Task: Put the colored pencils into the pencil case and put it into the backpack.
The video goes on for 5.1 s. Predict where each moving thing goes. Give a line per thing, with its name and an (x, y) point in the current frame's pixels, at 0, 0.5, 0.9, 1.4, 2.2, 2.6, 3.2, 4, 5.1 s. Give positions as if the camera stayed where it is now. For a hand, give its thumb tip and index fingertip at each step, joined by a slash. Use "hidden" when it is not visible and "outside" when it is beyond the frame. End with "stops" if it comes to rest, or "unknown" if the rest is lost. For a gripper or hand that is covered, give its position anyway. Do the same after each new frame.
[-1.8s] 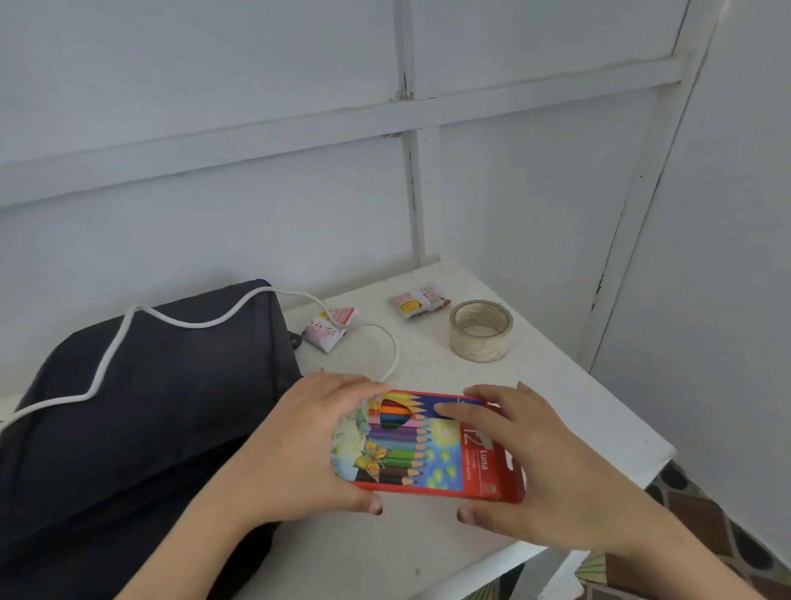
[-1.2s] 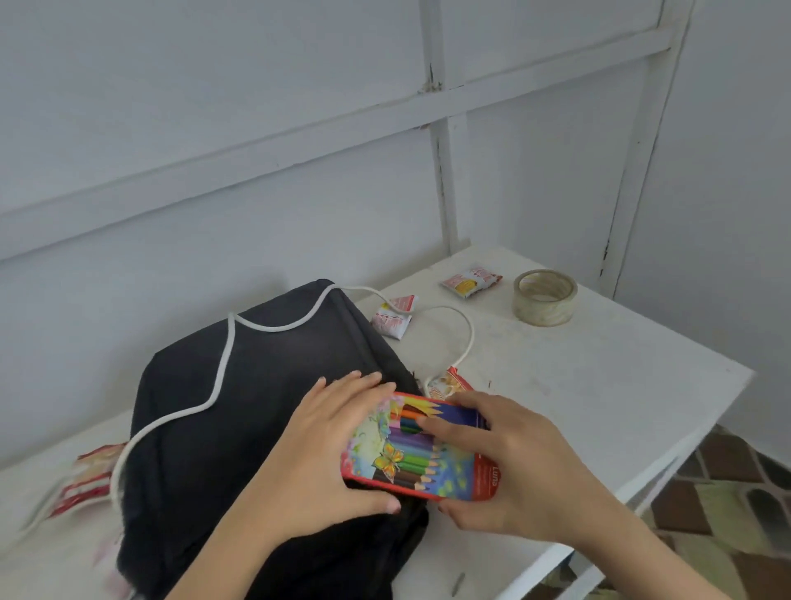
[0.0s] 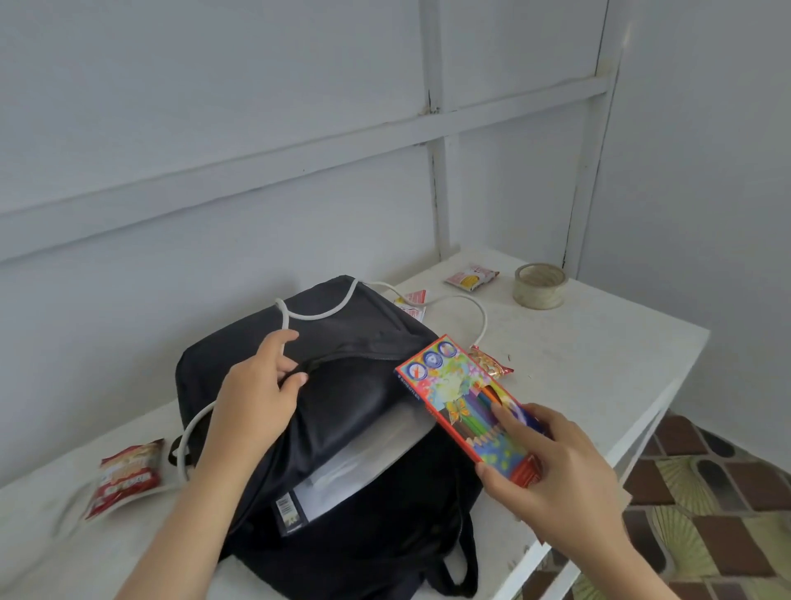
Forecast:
red box of colored pencils: (476, 414) (468, 419) (483, 425) (452, 437) (411, 405) (399, 395) (394, 398) (382, 375) (359, 355)
left hand: (300, 376)/(297, 336) (383, 490)/(387, 425) (350, 464)/(368, 380) (324, 347)/(355, 303) (318, 385)/(378, 358) (321, 380)/(356, 346) (312, 355)/(349, 335) (326, 347)/(350, 333) (327, 342)/(349, 329)
right hand: (481, 467)/(488, 416) (467, 462)/(477, 422) (484, 469)/(491, 426) (467, 492)/(469, 436) (388, 425)/(408, 372) (385, 432)/(412, 396) (386, 490)/(421, 417) (380, 427)/(403, 384) (345, 395)/(360, 348)

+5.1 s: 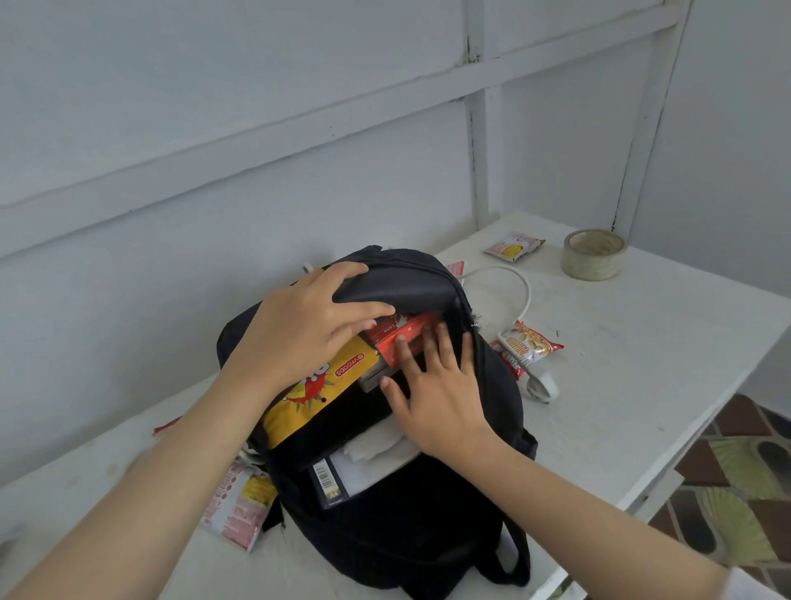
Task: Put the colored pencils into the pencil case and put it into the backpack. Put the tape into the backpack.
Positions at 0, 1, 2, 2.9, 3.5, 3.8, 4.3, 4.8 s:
black backpack: (373, 408) (390, 360) (387, 390) (343, 417) (319, 445) (348, 436) outside outside
roll of clear tape: (593, 255) (593, 255) (579, 288) (444, 398) hidden hidden hidden hidden
left hand: (365, 318)/(388, 304) (479, 306)/(475, 300) (413, 437)/(436, 348) (351, 383)/(369, 317) (375, 458)/(418, 430) (421, 523)/(439, 474) outside/(278, 570) outside
right hand: (384, 374)/(399, 324) (598, 287)/(611, 256) (580, 312)/(592, 293) (451, 436)/(457, 404) (484, 395)/(494, 341) (471, 457)/(489, 389) (391, 510)/(372, 484) (114, 582)/(99, 536)

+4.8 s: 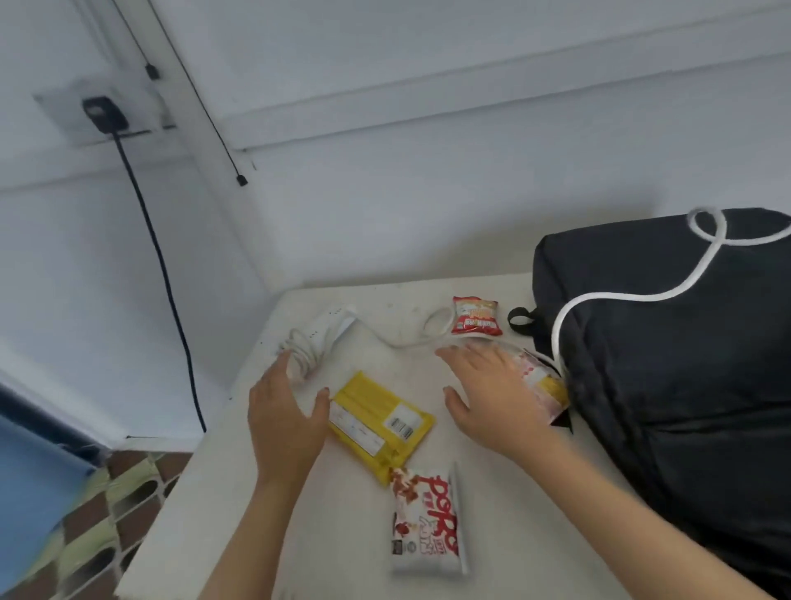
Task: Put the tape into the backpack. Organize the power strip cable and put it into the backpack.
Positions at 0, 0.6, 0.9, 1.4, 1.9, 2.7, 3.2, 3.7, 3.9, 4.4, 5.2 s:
white power strip with cable: (318, 340) (321, 333) (324, 338) (309, 326) (291, 320) (290, 318) (295, 316) (296, 312) (293, 296) (273, 263) (290, 278)
left hand: (325, 390)/(289, 353) (329, 362)/(294, 318) (320, 374)/(293, 334) (293, 369)/(265, 301) (257, 365)/(255, 287) (283, 371)/(237, 292) (290, 378)/(246, 285) (275, 349)/(254, 285) (268, 344)/(227, 281) (265, 317)/(211, 265) (290, 327)/(259, 263)
right hand: (448, 388)/(438, 352) (402, 341)/(415, 343) (375, 322)/(383, 307) (307, 359)/(286, 271) (301, 361)/(261, 268) (286, 347)/(263, 281) (264, 350)/(266, 295) (258, 291)/(275, 250) (347, 206)/(315, 230) (300, 323)/(341, 344) (267, 374)/(310, 384)

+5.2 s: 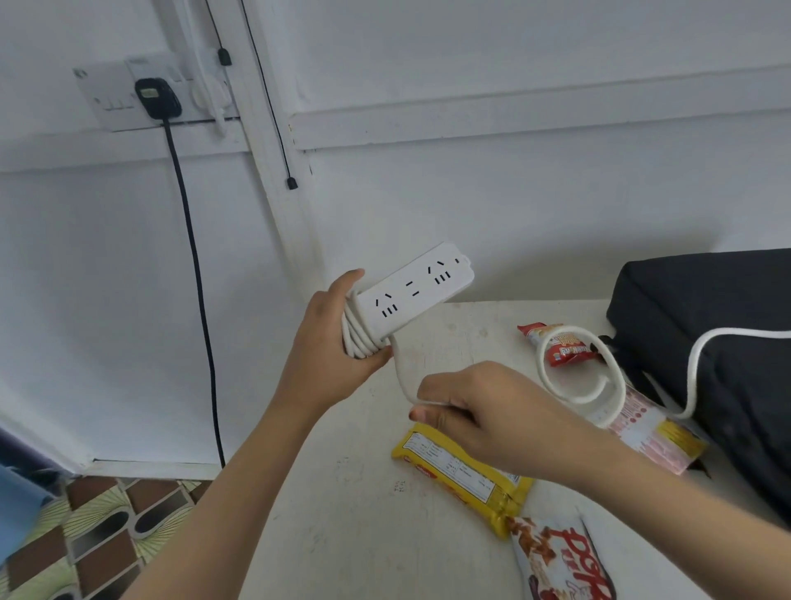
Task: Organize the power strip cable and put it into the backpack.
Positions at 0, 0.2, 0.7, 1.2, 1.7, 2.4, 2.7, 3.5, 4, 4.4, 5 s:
white power strip with cable: (405, 293) (421, 304) (414, 307) (452, 336) (506, 394) (426, 320) (382, 289) (350, 286) (351, 306) (381, 315) (409, 346)
left hand: (395, 349)/(364, 274) (406, 355)/(377, 290) (406, 365)/(370, 311) (443, 385)/(403, 326) (464, 424)/(457, 324) (423, 373)/(375, 308) (397, 355)/(340, 302) (356, 336)/(312, 289) (354, 357)/(315, 310) (368, 361)/(342, 316) (412, 371)/(383, 331)
right hand: (407, 408)/(456, 421) (416, 396)/(464, 408) (432, 363)/(435, 380) (420, 381)/(439, 402) (477, 325)/(517, 316) (480, 384)/(494, 401) (499, 359)/(513, 371) (516, 444)/(497, 388) (523, 390)/(524, 397) (443, 431)/(492, 441) (442, 312)/(441, 339)

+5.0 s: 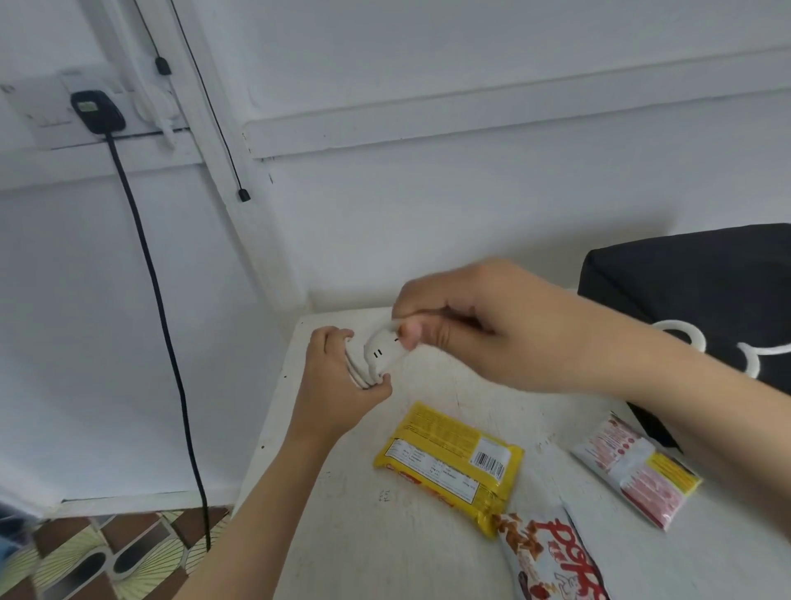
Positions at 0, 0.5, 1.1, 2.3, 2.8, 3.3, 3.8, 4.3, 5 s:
white power strip with cable: (381, 353) (455, 369) (403, 304) (392, 307) (375, 313) (426, 360) (456, 346) (412, 293) (381, 293)
left hand: (388, 376)/(356, 338) (432, 396)/(426, 331) (391, 344)/(351, 293) (406, 359)/(354, 307) (375, 359)/(338, 311) (405, 388)/(385, 290) (431, 352)/(412, 286) (419, 348)/(373, 275) (384, 338)/(347, 289)
right hand: (406, 316)/(408, 344) (486, 204)/(499, 236) (423, 352)/(459, 378) (437, 379)/(441, 377) (436, 376)/(444, 381) (435, 278)/(452, 279) (463, 323)/(488, 333) (459, 366)/(450, 369) (493, 365)/(488, 355)

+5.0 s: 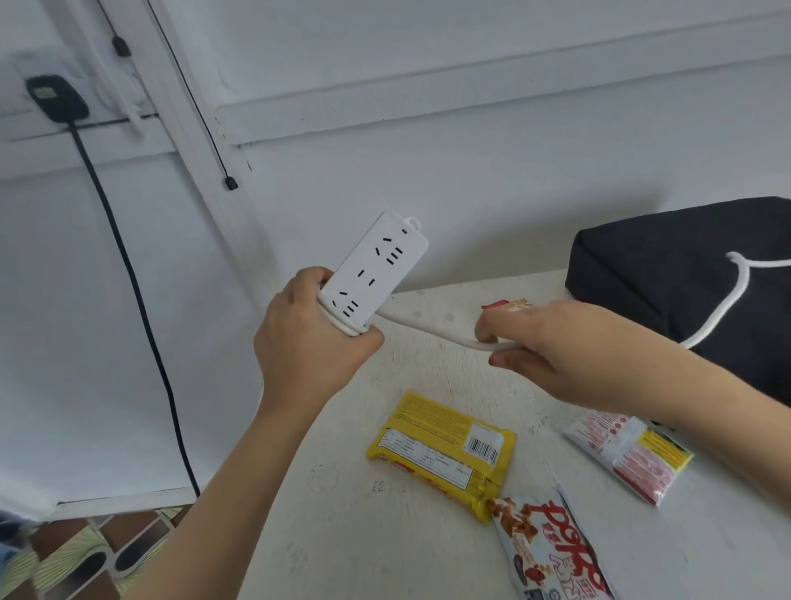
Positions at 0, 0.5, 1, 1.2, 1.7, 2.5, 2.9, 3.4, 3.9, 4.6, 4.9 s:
white power strip with cable: (365, 281) (393, 300) (429, 333) (456, 350) (473, 359) (368, 287) (360, 304) (399, 322) (401, 348) (455, 367) (412, 324)
left hand: (370, 327)/(330, 278) (393, 342)/(355, 297) (439, 364)/(391, 323) (451, 376)/(411, 290) (484, 372)/(445, 303) (390, 325)/(330, 282) (368, 340)/(324, 298) (412, 356)/(373, 320) (418, 372)/(386, 329) (469, 390)/(428, 309) (439, 357)/(383, 289)
right hand: (483, 351)/(477, 341) (429, 395)/(477, 413) (472, 362)/(441, 370) (462, 276)/(451, 296) (450, 285)/(469, 295) (519, 312)/(530, 310) (501, 328)/(508, 334) (399, 423)/(456, 431) (426, 331)/(426, 344) (470, 337)/(479, 349) (464, 345)/(491, 371)

